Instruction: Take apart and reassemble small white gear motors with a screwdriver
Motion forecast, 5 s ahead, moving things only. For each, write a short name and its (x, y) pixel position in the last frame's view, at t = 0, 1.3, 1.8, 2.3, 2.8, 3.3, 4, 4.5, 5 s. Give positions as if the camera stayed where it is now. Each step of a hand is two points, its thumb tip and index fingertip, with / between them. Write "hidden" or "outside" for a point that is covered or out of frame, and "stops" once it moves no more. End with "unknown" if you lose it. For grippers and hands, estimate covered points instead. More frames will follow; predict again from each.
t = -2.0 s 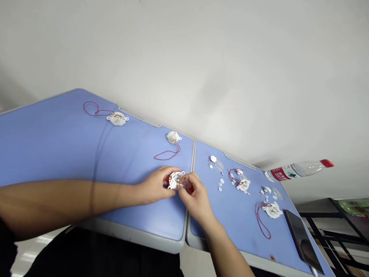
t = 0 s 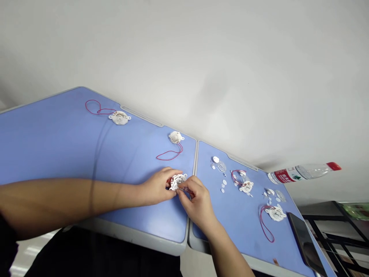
tiny white plastic gear: (223, 191) (223, 191) (223, 191) (223, 191) (225, 190) (224, 193) (189, 189) (180, 186) (178, 187)
right hand: (181, 190)/(178, 189) (231, 171)/(229, 170) (235, 174)/(231, 173) (226, 191)/(223, 188) (224, 192)/(221, 191) (223, 196)/(222, 193) (189, 191)/(187, 189) (185, 189)/(180, 187) (185, 189)/(181, 187)

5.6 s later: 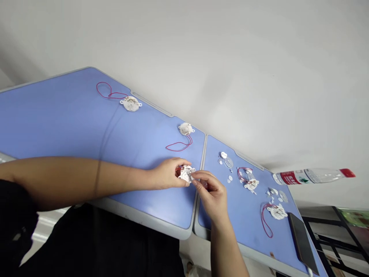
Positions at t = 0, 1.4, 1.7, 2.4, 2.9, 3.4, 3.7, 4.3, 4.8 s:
right hand: (194, 180)/(192, 178) (195, 181)/(195, 179) (195, 181)/(194, 179) (195, 182)/(191, 180) (193, 183)/(188, 180) (192, 183)/(187, 181) (193, 183)/(187, 180) (241, 183)/(238, 184) (230, 180)/(226, 179)

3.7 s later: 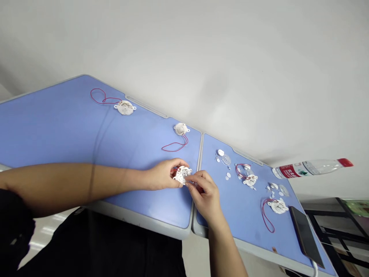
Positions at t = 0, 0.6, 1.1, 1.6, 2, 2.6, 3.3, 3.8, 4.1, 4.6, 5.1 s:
small white plastic gear: (227, 178) (227, 178) (227, 177) (217, 175) (194, 168) (190, 170) (190, 171) (190, 171) (187, 171) hidden hidden
right hand: (189, 183)/(183, 180) (238, 179)/(236, 180) (228, 177)/(224, 176) (217, 175)/(215, 175) (197, 170)/(192, 167) (195, 176)/(190, 174) (196, 178)/(190, 176) (195, 177)/(190, 177) (195, 179)/(188, 178) (195, 179)/(186, 175) (228, 170)/(226, 171)

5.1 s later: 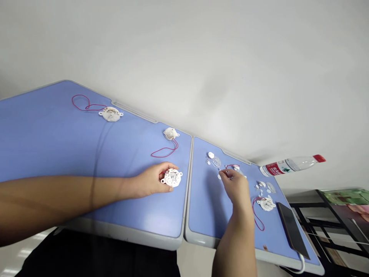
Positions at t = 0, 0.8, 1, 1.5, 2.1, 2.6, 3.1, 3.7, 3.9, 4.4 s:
flat white plastic gear: (219, 177) (214, 171) (194, 172) (180, 177) (177, 179) stops
left hand: (173, 192)/(177, 171) (174, 193)/(178, 171) (175, 192)/(178, 171) (175, 192)/(179, 171) (176, 192)/(179, 171) (178, 192)/(180, 175) (182, 192)/(181, 174) stops
right hand: (219, 172)/(217, 173) (213, 171)/(213, 172) (197, 173)/(195, 172) (182, 180)/(179, 177) (180, 181)/(177, 179) (182, 179)/(182, 177) stops

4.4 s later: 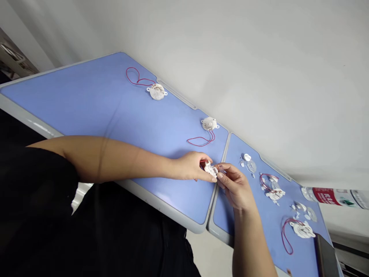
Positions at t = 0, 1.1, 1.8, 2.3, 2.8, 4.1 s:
open white gear motor with red wires: (212, 170) (206, 170) (205, 167) (204, 168) (201, 161) (207, 165)
tiny white pinion shaft: (254, 176) (254, 176) (254, 176) (250, 172) hidden (216, 167)
left hand: (217, 183)/(214, 167) (205, 183)/(216, 166) (206, 181)/(212, 162) (205, 181)/(210, 161) (209, 170)/(204, 153) (213, 176)/(209, 161)
right hand: (217, 173)/(217, 169) (215, 171)/(216, 169) (230, 170)/(228, 166) (251, 168)/(253, 169) (248, 159)/(249, 158) (220, 170)/(216, 171)

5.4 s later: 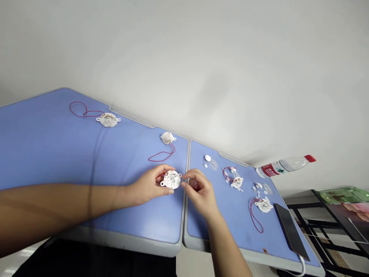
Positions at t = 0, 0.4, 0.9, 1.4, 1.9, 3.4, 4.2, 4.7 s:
right hand: (182, 183)/(183, 181) (179, 184)/(179, 179) (177, 186)/(179, 181) (175, 189)/(180, 182) (175, 188)/(178, 180) (174, 187)/(176, 180) (210, 165)/(207, 165) (208, 168)/(206, 168)

